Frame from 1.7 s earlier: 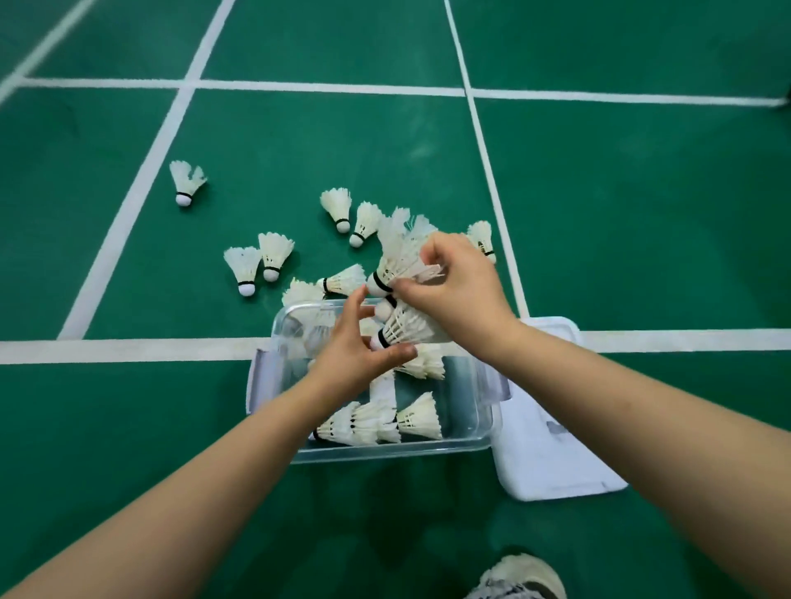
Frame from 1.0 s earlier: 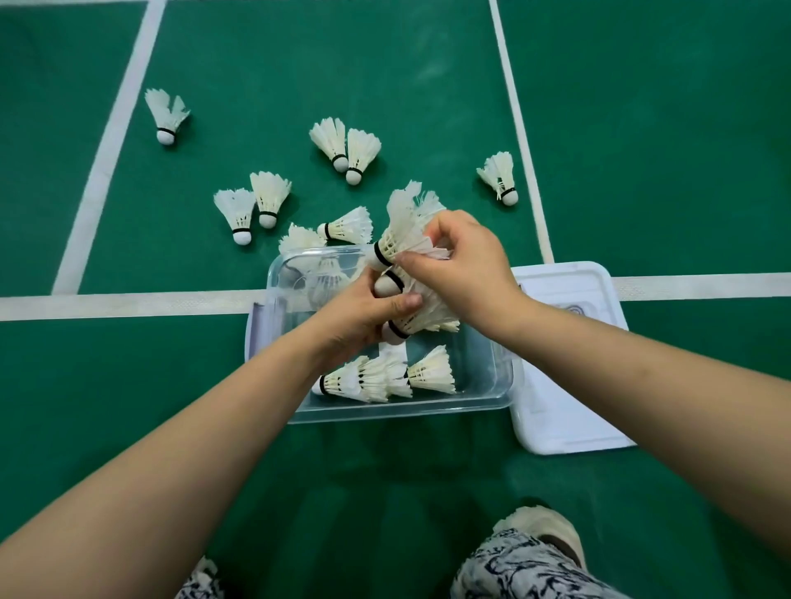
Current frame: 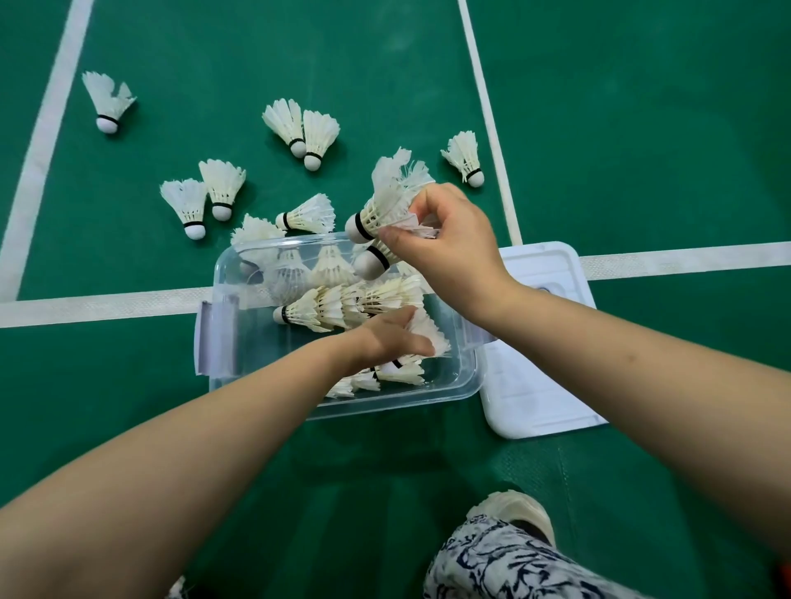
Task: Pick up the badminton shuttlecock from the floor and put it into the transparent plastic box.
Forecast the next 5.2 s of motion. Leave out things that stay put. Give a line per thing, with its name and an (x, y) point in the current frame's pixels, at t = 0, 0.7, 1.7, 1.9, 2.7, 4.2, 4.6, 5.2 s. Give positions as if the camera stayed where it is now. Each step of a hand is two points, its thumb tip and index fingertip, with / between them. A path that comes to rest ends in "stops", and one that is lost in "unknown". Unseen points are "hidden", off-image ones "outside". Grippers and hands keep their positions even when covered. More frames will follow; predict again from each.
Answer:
white feather shuttlecock: (421, 336) (427, 342) (426, 330) (419, 305) (417, 369) (411, 355) stops
white feather shuttlecock: (379, 256) (381, 256) (389, 261) (389, 258) (390, 265) (338, 319) (355, 310) (310, 277)
frayed white shuttlecock: (383, 201) (388, 200) (399, 204) (398, 203) (400, 211) (330, 257) (349, 243) (372, 317)
left hand: (437, 347)/(416, 308) (424, 357)/(430, 319) (429, 352)/(428, 303) (443, 331)/(434, 287) (410, 378)/(413, 346) (360, 322)/(365, 278) (359, 323)/(356, 274) (320, 291)/(296, 246)
right hand: (377, 227)/(415, 232) (380, 226)/(415, 229) (388, 230)/(424, 233) (390, 229)/(425, 230) (392, 236)/(427, 239) (333, 271)/(354, 273) (351, 255)/(374, 257) (396, 305)/(330, 265)

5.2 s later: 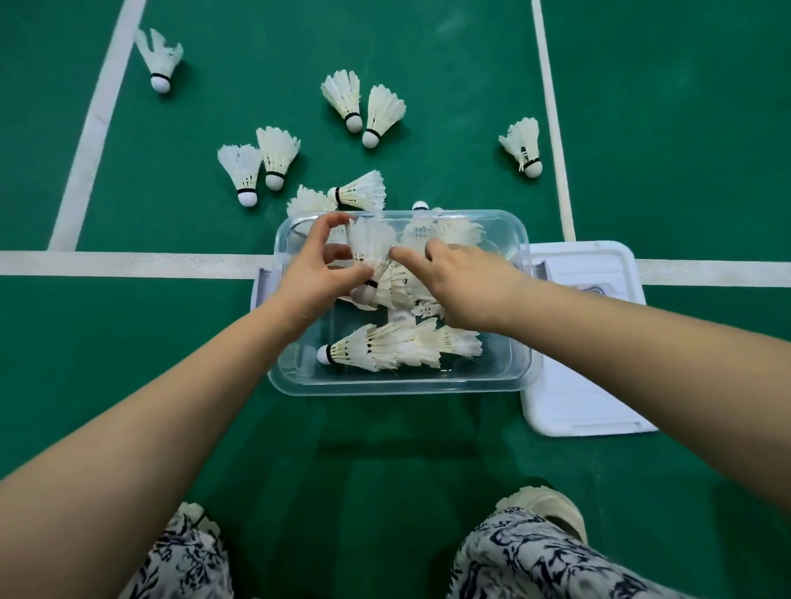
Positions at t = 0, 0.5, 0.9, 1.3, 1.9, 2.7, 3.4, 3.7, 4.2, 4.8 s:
white feather shuttlecock: (368, 254) (367, 260) (358, 261) (371, 267) (388, 263) (415, 304) (423, 308) stops
frayed white shuttlecock: (428, 300) (437, 312) (433, 314) (460, 309) stops
white feather shuttlecock: (360, 193) (360, 193) (360, 193) (360, 193) (360, 193) (360, 193) (360, 193) (360, 193) (301, 211) (287, 203)
left hand: (378, 269)/(357, 221) (371, 272)/(347, 230) (361, 274)/(337, 238) (377, 285)/(348, 251) (393, 303)/(367, 216) (348, 276)/(346, 224) (343, 202)/(368, 183) (298, 158)/(311, 140) (264, 194)/(272, 178) (259, 224)/(263, 210)
right hand: (451, 291)/(389, 244) (461, 289)/(394, 238) (452, 296)/(402, 253) (412, 309)/(421, 225) (396, 290)/(384, 225) (416, 326)/(390, 260) (380, 195)/(370, 189) (343, 175)/(337, 131) (296, 238)/(287, 188) (295, 207)/(320, 199)

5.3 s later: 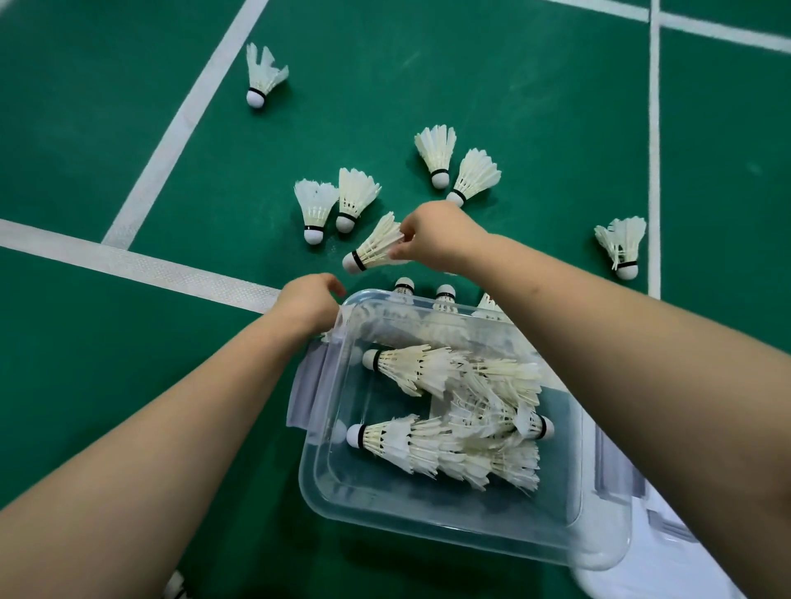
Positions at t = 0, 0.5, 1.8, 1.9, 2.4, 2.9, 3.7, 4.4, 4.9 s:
white feather shuttlecock: (376, 245) (394, 197) (551, 421) (549, 417) (517, 426) (510, 422) (542, 400) (473, 436) (475, 407)
white feather shuttlecock: (336, 321) (372, 222) (417, 431) (418, 436) (391, 433) (398, 440) (426, 409) (414, 383) (398, 353)
white feather shuttlecock: hidden (365, 191) (471, 422) (467, 421) (427, 402) (418, 406) (374, 336) (361, 310) (336, 286)
left hand: (341, 313)/(343, 292) (349, 202)/(370, 156) (460, 379)/(467, 370) (440, 377)/(449, 370) (424, 405)/(427, 350) (397, 417)/(424, 374) (417, 428)/(430, 368) (396, 399)/(425, 338) (385, 381)/(406, 315)
right hand: (388, 251)/(417, 253) (393, 206)/(398, 203) (534, 403)/(510, 394) (550, 388)/(516, 371) (522, 397)/(483, 361) (520, 413)/(467, 359) (514, 380)/(507, 339) (469, 426)/(470, 387) (453, 423)/(452, 370)

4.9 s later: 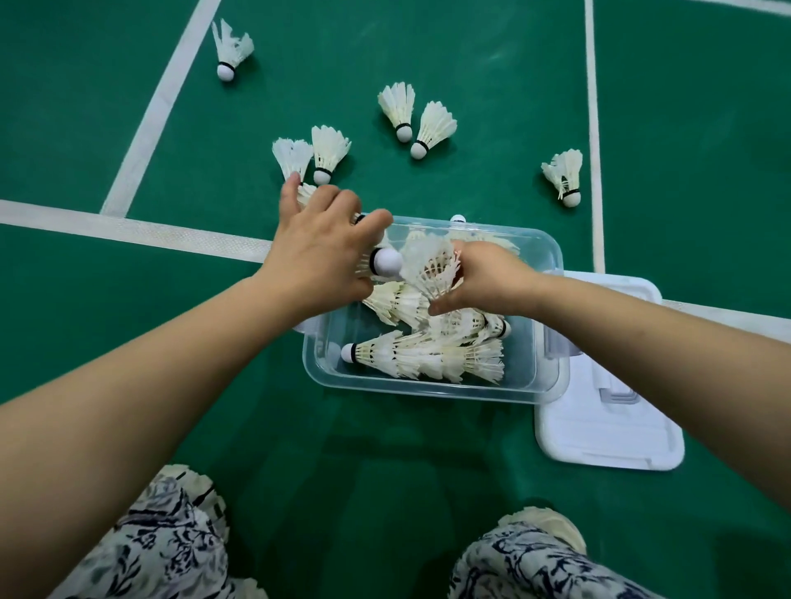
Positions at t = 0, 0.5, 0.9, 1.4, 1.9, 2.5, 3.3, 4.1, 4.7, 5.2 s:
white feather shuttlecock: (431, 266) (418, 311) (413, 324) (428, 321) stops
white feather shuttlecock: (374, 262) (381, 281) (374, 280) (389, 287) (377, 293) (377, 294) (397, 318) (365, 322) stops
white feather shuttlecock: (315, 200) (325, 216) (319, 217) (326, 225) (305, 225) (342, 225) (381, 274) (384, 268) (380, 290) (378, 299)
left hand: (364, 280)/(377, 223) (354, 297)/(372, 246) (355, 286)/(370, 242) (377, 280)/(379, 250) (364, 308)/(375, 236) (331, 237)/(362, 212) (375, 272)/(378, 260) (368, 277)/(383, 252) (363, 282)/(378, 263) (354, 315)/(368, 309)
right hand: (424, 310)/(420, 270) (446, 308)/(421, 283) (417, 342)/(386, 306) (372, 290)/(374, 281) (391, 303)/(376, 274) (389, 322)/(395, 295) (398, 334)/(362, 294) (385, 296)/(350, 262) (362, 311)/(359, 288) (385, 309)/(376, 297)

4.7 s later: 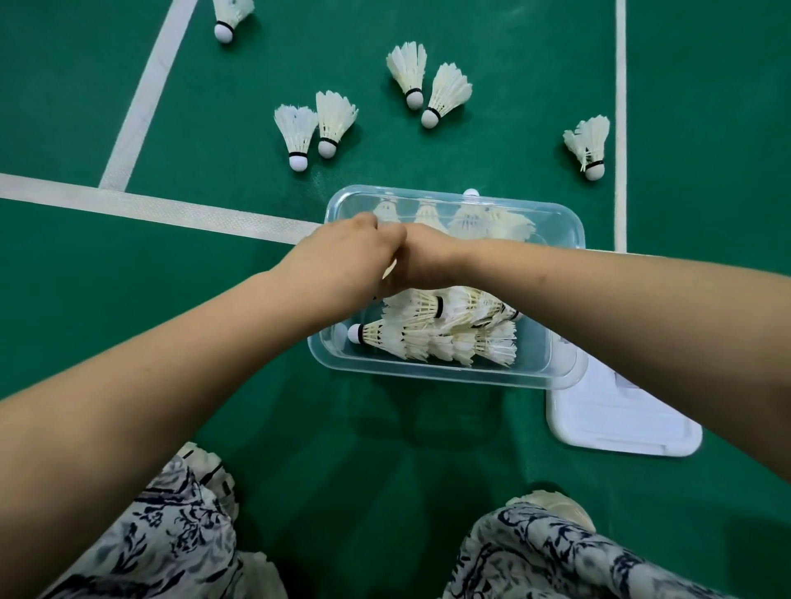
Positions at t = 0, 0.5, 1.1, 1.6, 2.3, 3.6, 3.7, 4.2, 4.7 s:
white feather shuttlecock: (386, 211) (386, 211) (386, 211) (386, 211) (386, 211) (400, 205) (402, 197) (443, 127) (385, 185)
white feather shuttlecock: (428, 215) (428, 215) (428, 215) (428, 215) (428, 215) (436, 200) (440, 184) (477, 63) (399, 119)
white feather shuttlecock: (470, 215) (470, 215) (470, 215) (470, 215) (470, 215) (477, 206) (478, 207) (540, 84) (428, 243)
left hand: (370, 260)/(386, 239) (361, 294)/(376, 288) (398, 250)/(405, 248) (426, 111)/(436, 106) (466, 195)/(417, 185) (445, 163)/(431, 165) (440, 147)/(428, 159) (459, 35)/(467, 73) (372, 103)/(379, 123)
right hand: (369, 290)/(366, 266) (393, 288)/(383, 275) (407, 264)/(410, 258) (484, 162)/(458, 158) (500, 152)/(483, 153) (485, 208)/(463, 191) (492, 193)/(465, 187) (579, 74)/(549, 65) (458, 252)/(447, 245)

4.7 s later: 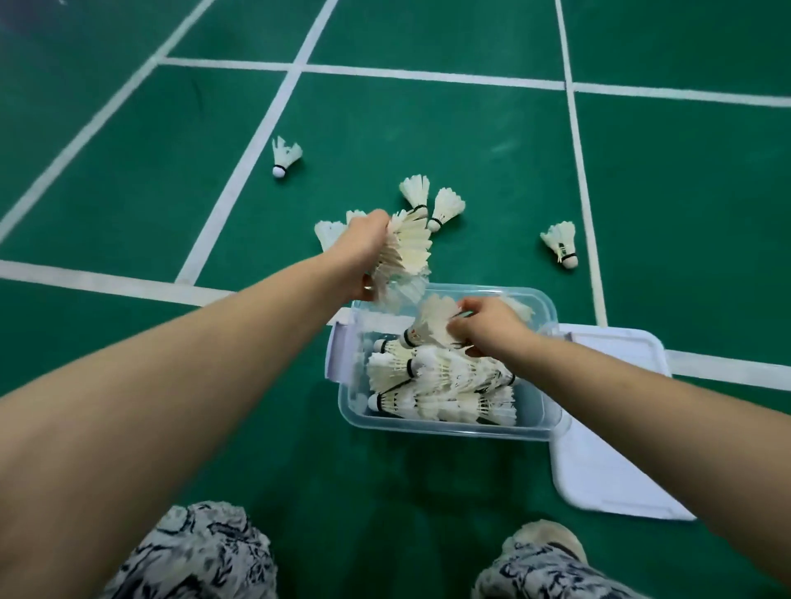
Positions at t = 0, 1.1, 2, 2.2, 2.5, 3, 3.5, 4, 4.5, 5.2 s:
white feather shuttlecock: (398, 282) (416, 305) (470, 348) (482, 351) (478, 356) (476, 333) (461, 321) (475, 342) stops
white feather shuttlecock: (407, 241) (412, 260) (447, 304) (427, 319) (423, 329) (433, 332) stops
white feather shuttlecock: (431, 322) (397, 343) (397, 343) hidden hidden hidden hidden hidden hidden hidden
left hand: (389, 231)/(394, 243) (393, 250)/(405, 259) (434, 330)/(424, 319) (417, 340)/(414, 323) (396, 331)/(402, 319) (438, 346)/(439, 301) (441, 344)/(445, 287) (472, 341)/(478, 297) (459, 360)/(482, 289) (483, 252)/(497, 244)
right hand: (455, 329)/(447, 323) (423, 322)/(428, 316) (480, 337)/(465, 334) (492, 340)/(483, 342) (487, 347)/(481, 352) (486, 329)/(481, 328) (468, 333)/(473, 330) (486, 328)/(485, 311) (494, 326)/(483, 316) (529, 284)/(525, 276)

